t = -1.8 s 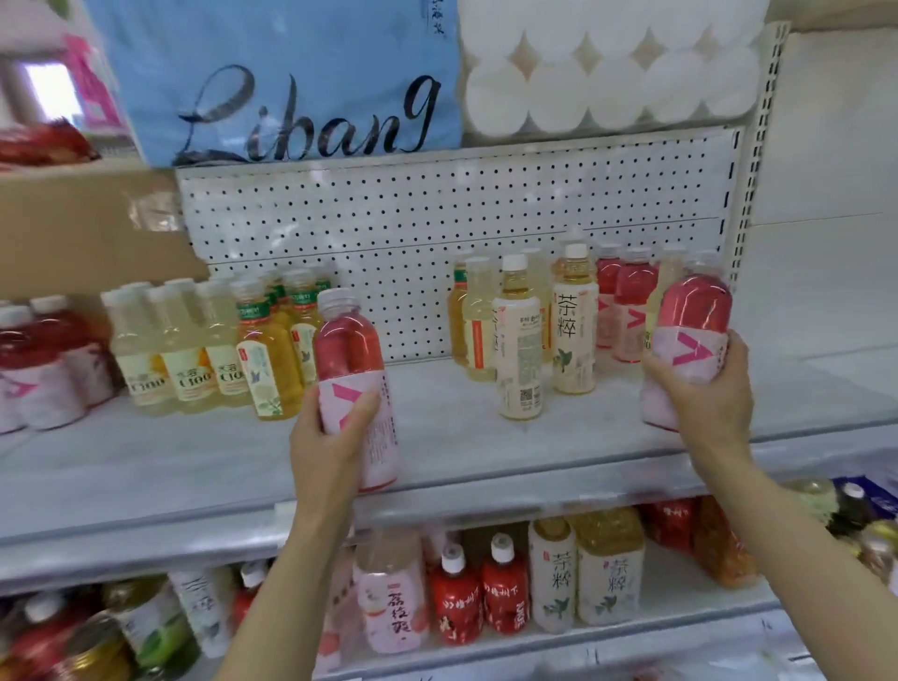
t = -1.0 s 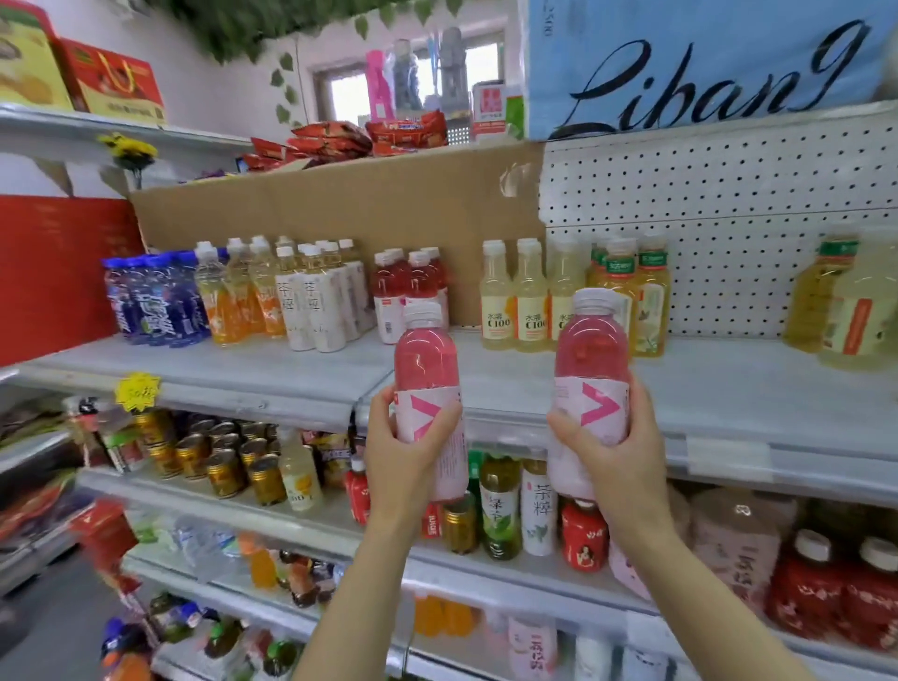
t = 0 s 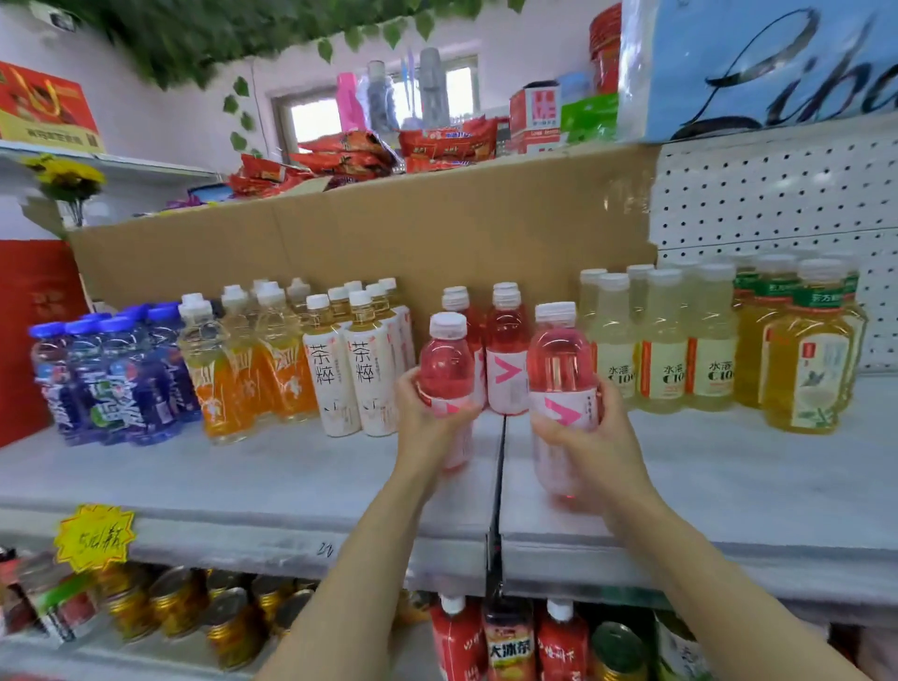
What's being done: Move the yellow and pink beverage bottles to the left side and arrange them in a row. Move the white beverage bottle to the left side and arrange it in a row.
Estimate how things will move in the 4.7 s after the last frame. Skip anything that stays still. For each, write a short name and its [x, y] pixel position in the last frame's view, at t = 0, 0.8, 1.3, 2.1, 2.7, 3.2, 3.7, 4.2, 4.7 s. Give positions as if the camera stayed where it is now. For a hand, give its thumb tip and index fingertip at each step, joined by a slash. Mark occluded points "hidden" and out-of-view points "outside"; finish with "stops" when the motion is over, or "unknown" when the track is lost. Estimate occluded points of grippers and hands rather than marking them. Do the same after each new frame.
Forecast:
pink vitamin water bottle: [448, 393] [452, 379] [453, 379] [537, 371] [550, 355] stops
pink vitamin water bottle: [564, 402] [546, 352] [544, 336] [527, 296] [527, 296] [527, 296] [527, 296] hidden hidden
left hand: [484, 407]/[436, 372] [479, 394]/[449, 366] [478, 401]/[450, 364] [553, 415]/[521, 366] [470, 365]/[442, 344] [471, 366]/[437, 341] [591, 429]/[586, 400] outside/[895, 437] outside
right hand: [528, 422]/[570, 372] [536, 371]/[570, 347] [536, 349]/[567, 333] [515, 373]/[538, 345] [533, 365]/[561, 344] [542, 375]/[561, 365] [674, 437]/[695, 411] outside outside

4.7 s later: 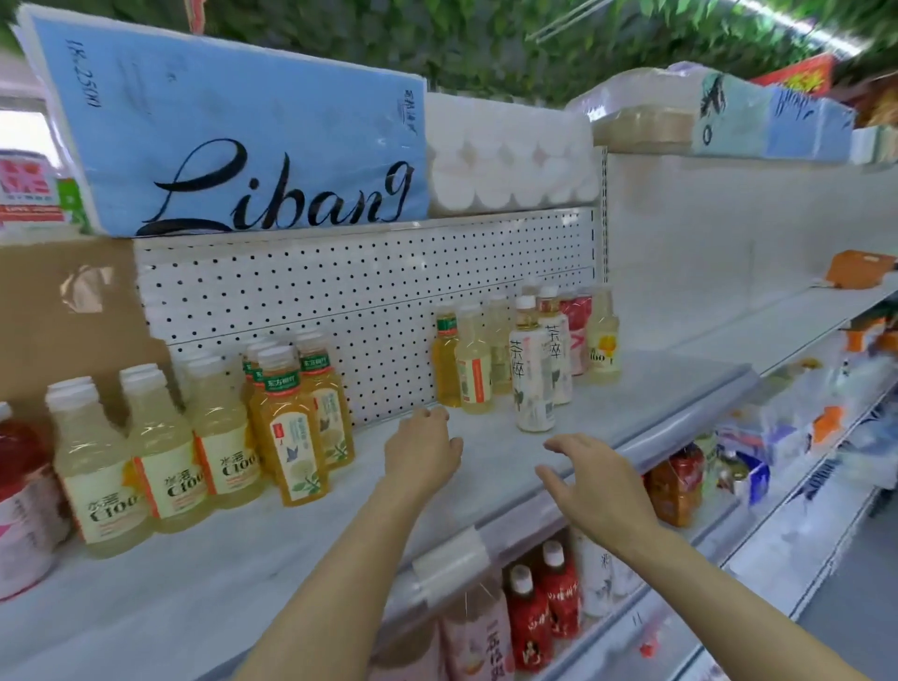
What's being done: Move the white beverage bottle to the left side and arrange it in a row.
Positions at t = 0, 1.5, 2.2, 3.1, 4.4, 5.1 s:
white-label tea bottle: [530, 365] [505, 367] [357, 479] outside outside outside
white-label tea bottle: [557, 348] [549, 346] [480, 433] outside outside outside
left hand: [457, 430]/[442, 410] [530, 366]/[488, 353] [408, 475]/[341, 467] outside outside outside
right hand: [537, 460]/[543, 436] [532, 371]/[553, 351] [453, 457]/[465, 431] outside outside outside

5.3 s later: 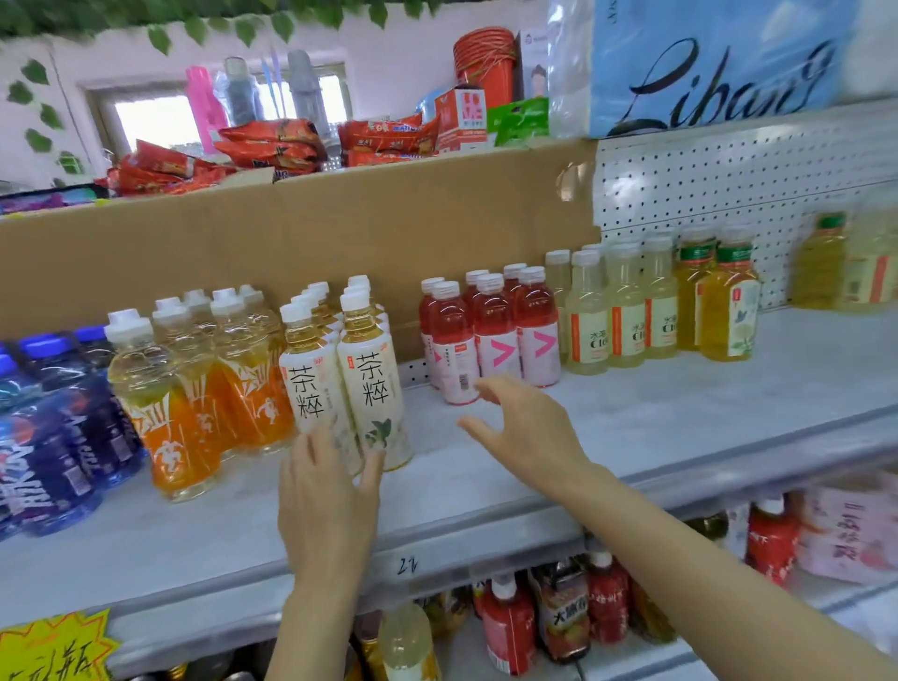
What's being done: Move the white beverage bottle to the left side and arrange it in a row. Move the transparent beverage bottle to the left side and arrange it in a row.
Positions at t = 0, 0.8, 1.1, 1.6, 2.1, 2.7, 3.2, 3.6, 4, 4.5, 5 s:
pale C100 lemon drink bottle: [870, 261] [870, 261] [870, 261] [870, 261] [866, 253] [871, 268] [872, 265] [878, 252] [885, 257] outside [757, 341]
pale C100 lemon drink bottle: [888, 249] [888, 249] [888, 249] [888, 249] [888, 249] [889, 251] [892, 254] outside outside outside [825, 320]
left hand: [381, 447]/[332, 415] [880, 446]/[867, 421] outside outside/[841, 251] outside/[826, 242] [892, 277]/[845, 251] outside/[844, 254] [896, 252]/[855, 245] outside/[844, 246] [897, 289]/[850, 290] [759, 332]/[721, 324]
right hand: [458, 416]/[474, 383] outside outside outside outside [892, 213]/[888, 198] [879, 237]/[892, 205] [880, 260]/outside outside outside [779, 322]/[800, 277]

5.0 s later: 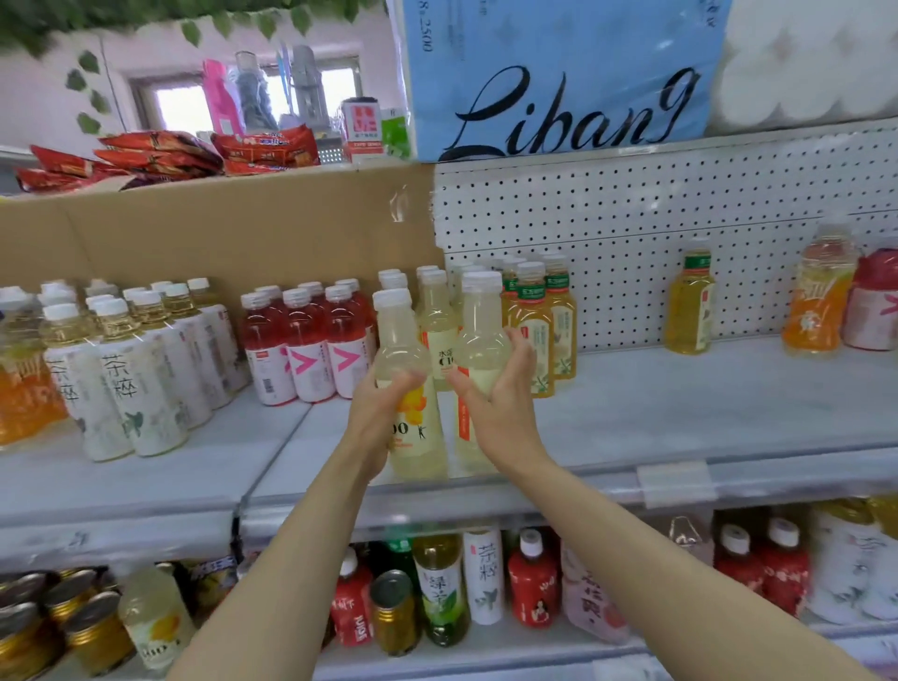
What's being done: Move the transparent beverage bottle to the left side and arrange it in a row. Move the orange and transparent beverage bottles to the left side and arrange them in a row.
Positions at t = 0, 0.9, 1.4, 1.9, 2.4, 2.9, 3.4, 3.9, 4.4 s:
pale C100 lemon drink bottle: [408, 386] [394, 351] stops
pale C100 lemon drink bottle: [484, 374] [449, 349] [442, 345] stops
orange sports drink bottle: [819, 288] [819, 288] [819, 288] [819, 288] [819, 288] [819, 288] [811, 290] [806, 295] [783, 304]
pale C100 lemon drink bottle: outside outside outside outside outside outside outside outside [891, 319]
left hand: [429, 377]/[424, 363] [417, 371]/[383, 347] [429, 371]/[370, 337] [498, 377]/[481, 351] [761, 398]/[743, 365] [826, 349]/[783, 323] [833, 307]/[796, 296] [823, 300]/[790, 295] [799, 304]/[760, 303]
right hand: [451, 369]/[504, 326] [425, 371]/[465, 338] [425, 374]/[456, 348] [611, 374]/[623, 356] [875, 424]/[878, 404] outside outside [894, 322]/outside [859, 329]/[889, 304]

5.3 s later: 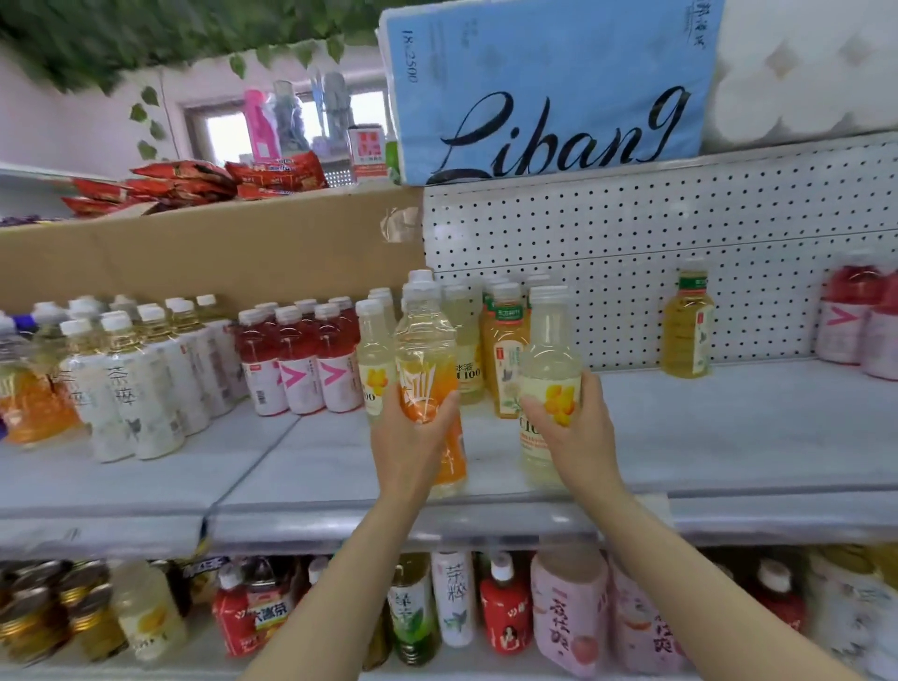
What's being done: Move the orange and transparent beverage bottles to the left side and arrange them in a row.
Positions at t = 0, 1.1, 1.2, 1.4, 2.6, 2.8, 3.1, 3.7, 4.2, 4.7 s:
orange sports drink bottle: [428, 385] [365, 380] [366, 380] [365, 382] [185, 405] [92, 420] [11, 433] outside [29, 395] [71, 383]
pale C100 lemon drink bottle: [550, 389] [460, 358] stops
left hand: [455, 387]/[431, 380] [390, 383]/[360, 372] [389, 383]/[358, 370] [389, 383]/[357, 370] [224, 411]/[191, 402] [139, 426]/[100, 416] [60, 439]/[22, 424] [14, 419]/outside [57, 404]/[44, 394] [47, 393]/[32, 369]
right hand: [520, 400]/[554, 372] [446, 375]/[477, 361] [448, 373]/[475, 362] [460, 374]/[478, 351] [301, 433]/[317, 406] [223, 457]/[242, 427] [132, 470]/[161, 445] [60, 471]/[78, 448] [21, 453]/[62, 414] [44, 428]/[103, 400]

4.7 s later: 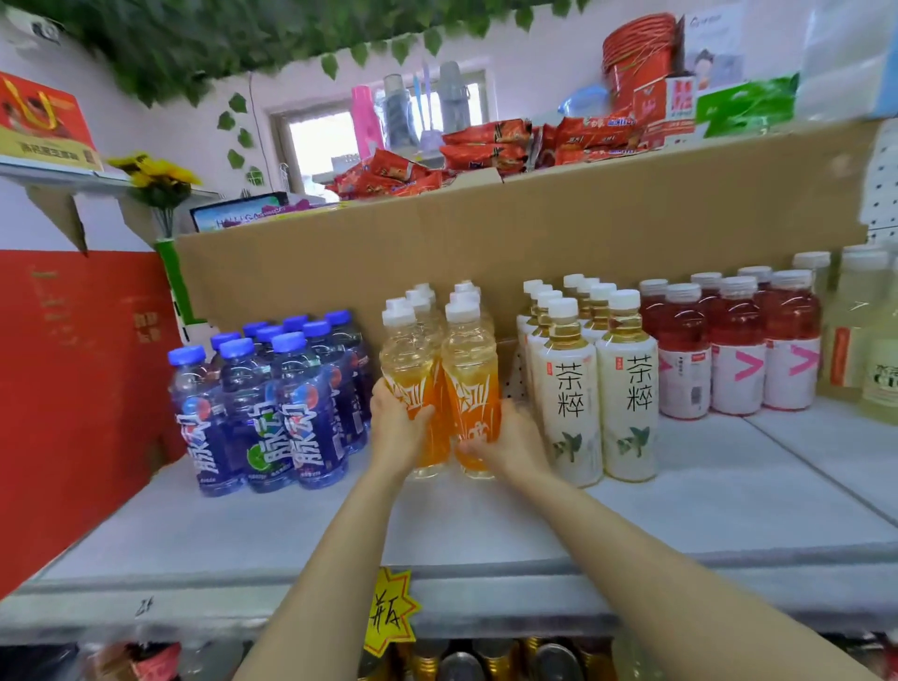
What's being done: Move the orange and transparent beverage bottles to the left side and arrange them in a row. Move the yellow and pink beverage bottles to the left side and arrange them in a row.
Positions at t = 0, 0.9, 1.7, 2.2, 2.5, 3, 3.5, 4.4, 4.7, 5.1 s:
left hand: [430, 403]/[396, 374] [542, 410]/[524, 343] [637, 442]/[619, 393] outside outside outside outside outside outside outside
right hand: [446, 447]/[481, 409] [565, 459]/[569, 409] [685, 464]/[691, 413] outside outside outside outside outside outside outside

